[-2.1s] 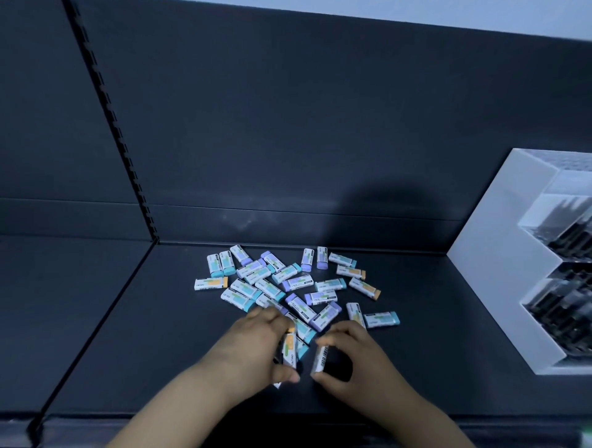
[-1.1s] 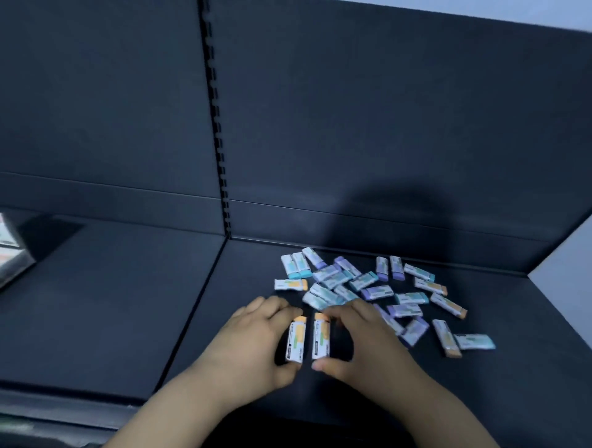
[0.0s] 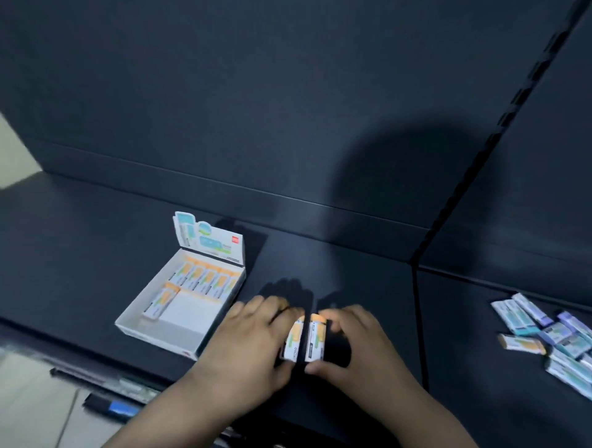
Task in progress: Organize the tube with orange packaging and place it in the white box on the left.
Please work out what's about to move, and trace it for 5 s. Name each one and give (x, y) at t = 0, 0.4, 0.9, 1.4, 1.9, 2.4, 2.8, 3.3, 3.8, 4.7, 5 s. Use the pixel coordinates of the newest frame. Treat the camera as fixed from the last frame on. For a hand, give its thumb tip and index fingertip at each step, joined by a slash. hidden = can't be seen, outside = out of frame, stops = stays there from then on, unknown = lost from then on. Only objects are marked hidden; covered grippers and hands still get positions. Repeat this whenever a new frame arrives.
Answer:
orange and white eraser pack: (293, 339) (176, 298) (170, 309) (174, 310) (173, 306) (172, 306) (171, 306) (171, 306) (171, 306) hidden hidden
orange and white eraser pack: (315, 338) (214, 299) (190, 315) (187, 312) (183, 310) (184, 311) (185, 312) (185, 312) (185, 312) hidden hidden
left hand: (295, 363)/(303, 315) (155, 349)/(176, 296) (137, 347)/(162, 313) (141, 352)/(158, 316) (171, 302)/(187, 287) (188, 301)/(201, 275) (278, 333)/(279, 307) (364, 359)/(358, 332) (381, 350)/(389, 312) (585, 404)/(576, 358) outside
right hand: (301, 367)/(308, 318) (186, 319)/(212, 264) (168, 323)/(191, 282) (174, 313)/(189, 286) (169, 311)/(180, 289) (209, 305)/(231, 290) (296, 333)/(311, 305) (387, 375)/(392, 340) (404, 403)/(413, 369) outside outside

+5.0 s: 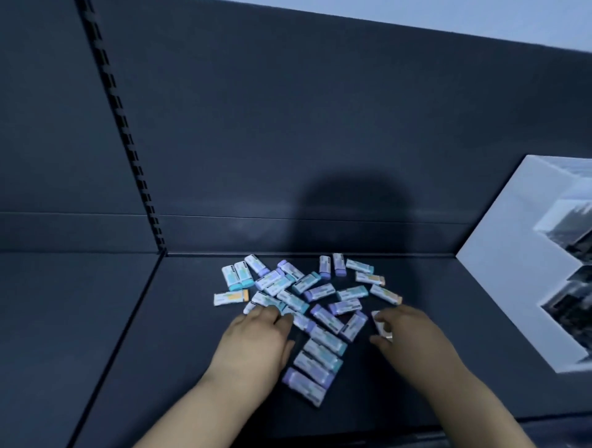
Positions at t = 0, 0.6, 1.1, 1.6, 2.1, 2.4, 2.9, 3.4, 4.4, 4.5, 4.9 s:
orange and white eraser pack: (382, 324) (384, 320) (304, 338) (285, 346) (275, 332) (261, 339) (217, 351) (216, 352) (229, 350) stops
orange and white eraser pack: (231, 297) (231, 297) (231, 297) (231, 297) (231, 297) (231, 297) (229, 297) (229, 306) (246, 339) (248, 339) (249, 345)
left hand: (282, 387)/(283, 348) (305, 324)/(305, 292) (307, 333)/(313, 288) (299, 360)/(299, 291) (290, 353)/(277, 286) (274, 351)/(268, 289) (230, 360)/(220, 301) (224, 366)/(220, 319) (237, 362)/(245, 311) (238, 363)/(245, 310) (243, 360)/(239, 307)
right hand: (366, 332)/(370, 315) (393, 319)/(399, 322) (309, 318)/(303, 312) (291, 316)/(293, 316) (275, 339)/(278, 325) (258, 347)/(266, 326) (234, 295)/(228, 283) (225, 309)/(225, 297) (236, 353)/(238, 318) (242, 355)/(238, 321) (238, 363)/(239, 312)

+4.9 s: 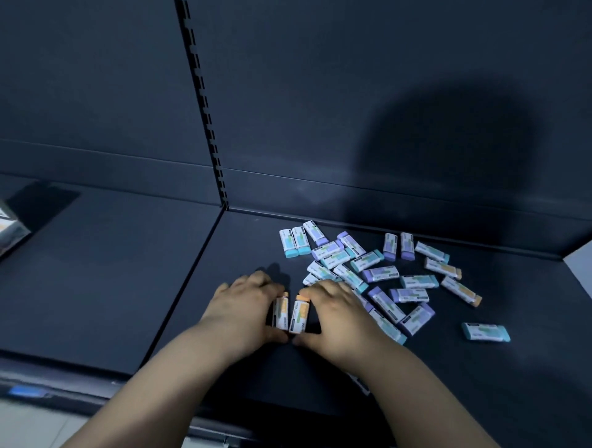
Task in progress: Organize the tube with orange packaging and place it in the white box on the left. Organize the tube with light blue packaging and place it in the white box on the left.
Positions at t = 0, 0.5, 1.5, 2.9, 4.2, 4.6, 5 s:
orange and white eraser pack: (281, 311) (223, 288) outside outside outside stops
orange and white eraser pack: (300, 314) (242, 298) outside outside outside stops
left hand: (293, 328)/(294, 274) (213, 331)/(230, 270) outside/(11, 260) outside outside (4, 325)/(21, 297) (117, 366)/(127, 325)
right hand: (288, 331)/(294, 280) (233, 311)/(232, 268) outside outside outside outside/(46, 257) (139, 348)/(176, 308)

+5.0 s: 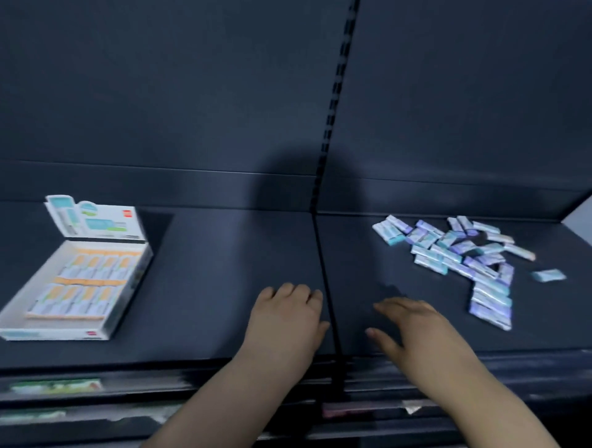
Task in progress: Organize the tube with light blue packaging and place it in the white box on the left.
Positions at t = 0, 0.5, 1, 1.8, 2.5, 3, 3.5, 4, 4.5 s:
orange and white eraser pack: (520, 251) (520, 251) (520, 251) (520, 251) (536, 239) (455, 251) (427, 281) stops
orange and white eraser pack: (500, 238) (500, 238) (500, 238) (500, 238) (500, 238) (500, 238) (500, 238) (489, 236) (492, 228)
left hand: (321, 351)/(310, 317) (353, 285)/(350, 250) (380, 272)/(376, 242) (483, 310)/(474, 284) (474, 298)/(464, 273) (458, 263)/(457, 247) (433, 270)/(413, 269) (443, 275)/(426, 257) (431, 270)/(426, 265)
right hand: (362, 323)/(363, 290) (382, 296)/(385, 267) (405, 288)/(408, 264) (545, 260)/(537, 249) (538, 240)/(540, 234) (457, 258)/(457, 242) (475, 233)/(463, 225) (489, 240)/(489, 234) (489, 226)/(491, 211)

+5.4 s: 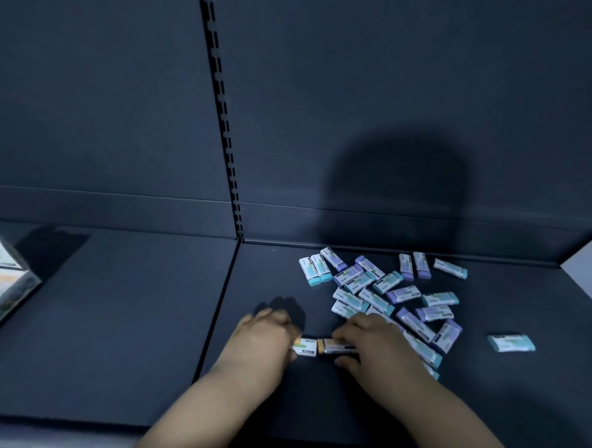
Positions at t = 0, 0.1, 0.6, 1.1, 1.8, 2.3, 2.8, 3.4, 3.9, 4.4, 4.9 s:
orange and white eraser pack: (303, 346) (302, 347) (295, 343) (218, 350) (4, 331) outside outside outside outside outside outside
orange and white eraser pack: (337, 346) (337, 347) (336, 348) (261, 357) (16, 341) outside outside outside outside stops
left hand: (300, 336)/(308, 316) (300, 336)/(308, 316) (283, 390)/(290, 360) (199, 393)/(204, 365) outside outside outside outside outside outside outside
right hand: (328, 350)/(322, 322) (328, 348)/(326, 325) (325, 361)/(328, 340) (265, 359)/(263, 342) (41, 347)/(42, 332) outside outside outside outside outside outside/(14, 276)

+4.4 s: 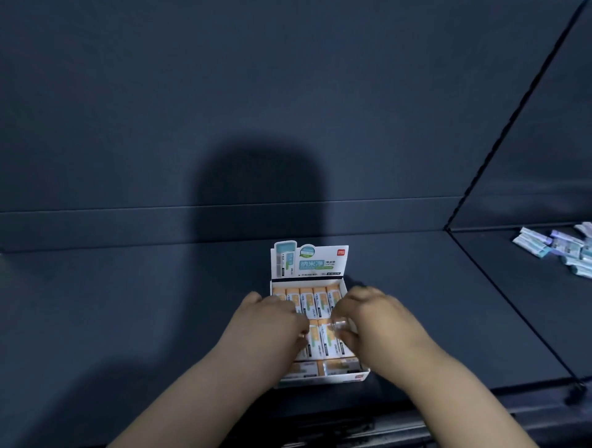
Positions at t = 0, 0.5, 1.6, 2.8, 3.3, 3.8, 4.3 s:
light blue and white eraser pack: outside outside outside outside (585, 276) outside outside
left hand: (311, 324)/(310, 315) (388, 335)/(375, 314) (545, 301)/(522, 263) outside/(589, 262) (586, 267)/(567, 265) outside/(586, 276) outside
right hand: (332, 323)/(324, 311) (402, 322)/(393, 278) (563, 312)/(541, 273) outside outside outside outside

